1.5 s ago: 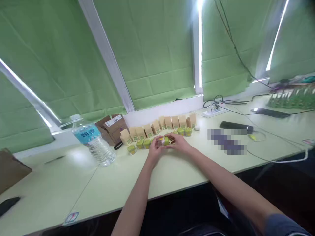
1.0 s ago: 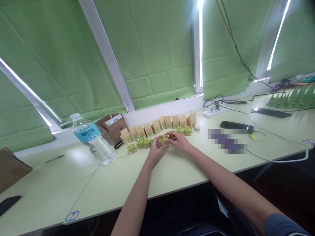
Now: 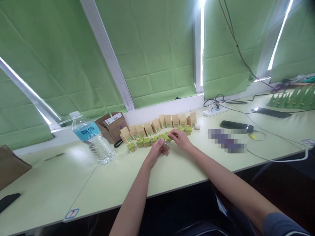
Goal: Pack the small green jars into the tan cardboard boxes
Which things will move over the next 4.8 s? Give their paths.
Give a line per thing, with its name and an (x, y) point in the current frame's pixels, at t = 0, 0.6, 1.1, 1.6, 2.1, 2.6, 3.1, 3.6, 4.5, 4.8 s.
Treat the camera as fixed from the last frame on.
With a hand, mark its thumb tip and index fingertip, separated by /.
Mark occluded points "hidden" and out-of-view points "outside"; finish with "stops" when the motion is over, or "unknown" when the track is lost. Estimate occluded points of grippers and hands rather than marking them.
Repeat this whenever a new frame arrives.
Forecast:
left hand: (164, 139)/(165, 143) (164, 139)/(165, 140) (164, 139)/(162, 137) (164, 139)/(162, 140) (162, 138)/(160, 137) (163, 139)/(163, 138) (164, 140)/(164, 137) (166, 143)/(164, 140) (155, 138)/(157, 140) (164, 143)/(164, 150)
right hand: (168, 134)/(170, 137) (168, 134)/(167, 134) (165, 146)/(164, 137) (165, 147)/(164, 137) (166, 147)/(163, 137) (166, 147)/(164, 137) (165, 150)/(162, 139) (165, 151)/(163, 140) (167, 139)/(168, 143) (167, 150)/(166, 151)

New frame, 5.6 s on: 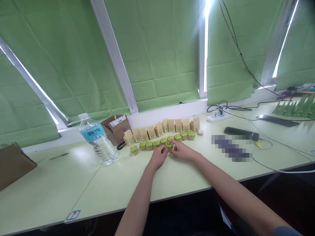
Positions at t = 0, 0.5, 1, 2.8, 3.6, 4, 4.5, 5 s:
small green jar: (134, 150) (134, 150) (137, 146) (141, 148) (141, 148) (141, 148) (141, 148) (133, 157)
small tan cardboard box: (129, 138) (129, 138) (129, 138) (134, 134) (145, 128) (173, 133) (171, 136) (168, 137)
left hand: (168, 149)/(168, 153) (152, 141)/(155, 144) (137, 147)/(134, 144) (134, 138)/(131, 136) (142, 131)/(137, 126) (154, 138)/(155, 133) (140, 138)/(142, 140) (135, 158)/(134, 154)
right hand: (170, 150)/(168, 143) (170, 146)/(169, 145) (187, 132)/(189, 128) (170, 149)/(168, 147) (171, 140)/(169, 135) (171, 142)/(173, 133) (170, 142)/(172, 133) (168, 147)/(170, 134)

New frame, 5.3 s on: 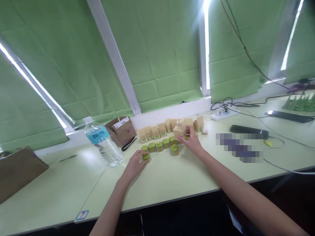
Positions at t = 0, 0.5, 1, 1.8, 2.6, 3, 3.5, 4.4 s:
small green jar: (175, 149) (175, 149) (175, 149) (175, 149) (175, 149) (175, 149) (169, 155) (157, 168)
small green jar: (159, 146) (159, 146) (159, 146) (158, 146) (151, 153) stops
small green jar: (166, 143) (166, 143) (166, 143) hidden (165, 143) (158, 145) stops
small green jar: (173, 140) (173, 140) (173, 140) hidden hidden hidden (162, 151) (160, 150)
small tan cardboard box: (180, 131) (177, 134) (162, 130) (153, 136) stops
left hand: (147, 161)/(149, 156) (138, 144)/(141, 142) (143, 149)/(146, 147) stops
right hand: (178, 137)/(184, 127) (174, 136)/(180, 127) (160, 135)/(166, 127) (158, 150)/(158, 143) (166, 145)/(162, 139) (160, 145)/(157, 140) (169, 153)/(164, 148) (160, 175)/(153, 168)

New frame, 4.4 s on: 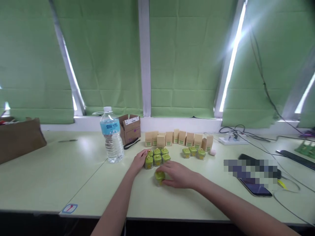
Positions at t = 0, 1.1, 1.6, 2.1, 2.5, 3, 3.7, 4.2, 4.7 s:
small green jar: (160, 176) (147, 170) (147, 170) (147, 170) (147, 170) (147, 170) (147, 170) (150, 164) hidden
small green jar: (186, 153) (186, 153) (186, 153) (186, 153) (186, 153) (186, 153) (186, 153) (161, 165) (161, 161)
small green jar: (193, 151) (193, 151) (183, 159) (174, 163) (166, 166) (166, 166) (166, 166) (168, 163) (170, 162)
small green jar: (201, 154) (201, 154) (201, 154) (201, 154) (196, 147) (175, 152) (172, 151) stops
left hand: (147, 151)/(150, 151) (147, 150)/(150, 151) (147, 151)/(149, 151) (147, 150)/(149, 150) (145, 149)/(148, 149) (145, 148)/(147, 148) (144, 146)/(142, 149) (151, 169)/(145, 174) (160, 163)/(153, 171)
right hand: (163, 184)/(157, 175) (170, 163)/(167, 158) (184, 165)/(179, 158) (158, 172)/(157, 168) (195, 150)/(195, 143) (176, 151)/(175, 143) (175, 154)/(174, 158) (168, 168)/(177, 170) (168, 168)/(176, 170)

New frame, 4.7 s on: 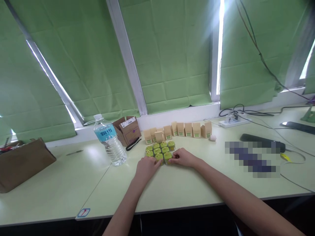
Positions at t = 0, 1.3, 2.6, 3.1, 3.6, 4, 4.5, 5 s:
small green jar: (168, 157) (160, 158) stops
small green jar: (171, 146) (172, 144) (186, 136) (188, 136) (186, 136) (188, 135) (189, 132) (194, 131)
small tan cardboard box: (159, 137) (161, 133) (185, 151) (177, 151) (185, 149) (184, 147) stops
left hand: (161, 159)/(155, 168) (164, 132)/(161, 128) (183, 146)/(185, 142) (180, 145)/(176, 141) (185, 150)/(176, 133) (186, 148)/(176, 135) (185, 146)/(183, 141) (187, 151)/(184, 143)
right hand: (169, 162)/(178, 163) (173, 148)/(172, 139) (189, 133)/(184, 137) (190, 132)/(188, 134) (189, 133)/(187, 138) (190, 132)/(187, 135) (194, 130)/(190, 133) (198, 127)/(193, 130)

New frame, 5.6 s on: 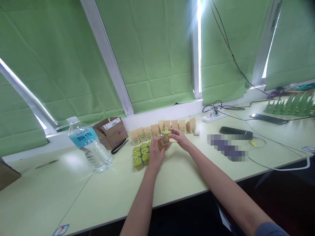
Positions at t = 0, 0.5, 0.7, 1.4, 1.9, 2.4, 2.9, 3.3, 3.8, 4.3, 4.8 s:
small tan cardboard box: (163, 144) (168, 142) (170, 143) (166, 144) (166, 145) (165, 139) (163, 142) stops
left hand: (166, 145)/(163, 139) (168, 146)/(165, 140) (170, 148)/(167, 141) (168, 146)/(165, 140) (168, 146)/(165, 141) (166, 143)/(162, 136) (161, 140)/(159, 135) stops
right hand: (169, 135)/(167, 130) (171, 130)/(170, 128) (173, 128)/(172, 128) (168, 136)/(167, 131) (168, 139)/(169, 138) (167, 135)/(164, 136) (165, 140)/(161, 137) (167, 138)/(161, 136) (166, 138)/(159, 137) (166, 140)/(159, 138) (163, 143)/(159, 138)

